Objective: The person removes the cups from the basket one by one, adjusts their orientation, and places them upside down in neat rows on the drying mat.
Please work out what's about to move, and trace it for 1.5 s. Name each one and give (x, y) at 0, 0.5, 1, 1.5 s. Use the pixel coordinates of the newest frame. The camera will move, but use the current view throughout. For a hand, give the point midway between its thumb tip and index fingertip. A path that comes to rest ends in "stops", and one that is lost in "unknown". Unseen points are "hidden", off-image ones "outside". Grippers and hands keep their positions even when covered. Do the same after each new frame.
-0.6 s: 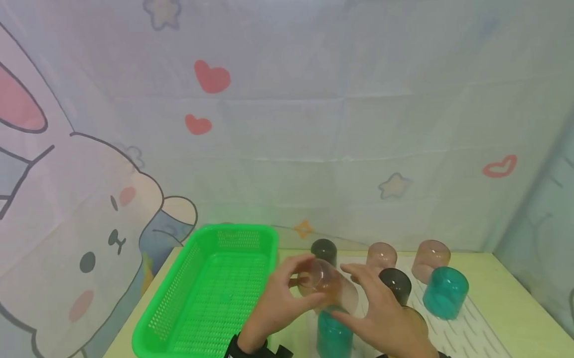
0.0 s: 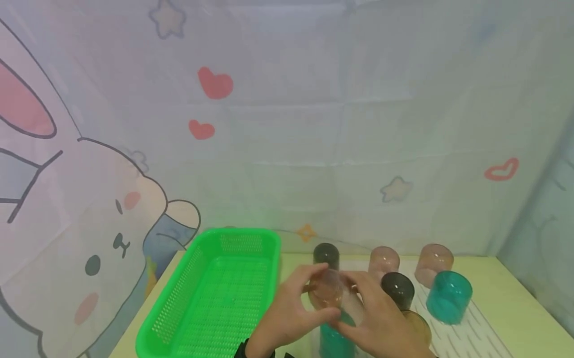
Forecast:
clear pink plastic cup: (332, 293) (352, 287) (404, 278) (452, 290)
left hand: (338, 275) (325, 275) (291, 271) (272, 270)
right hand: (335, 288) (353, 276) (403, 264) (448, 273)

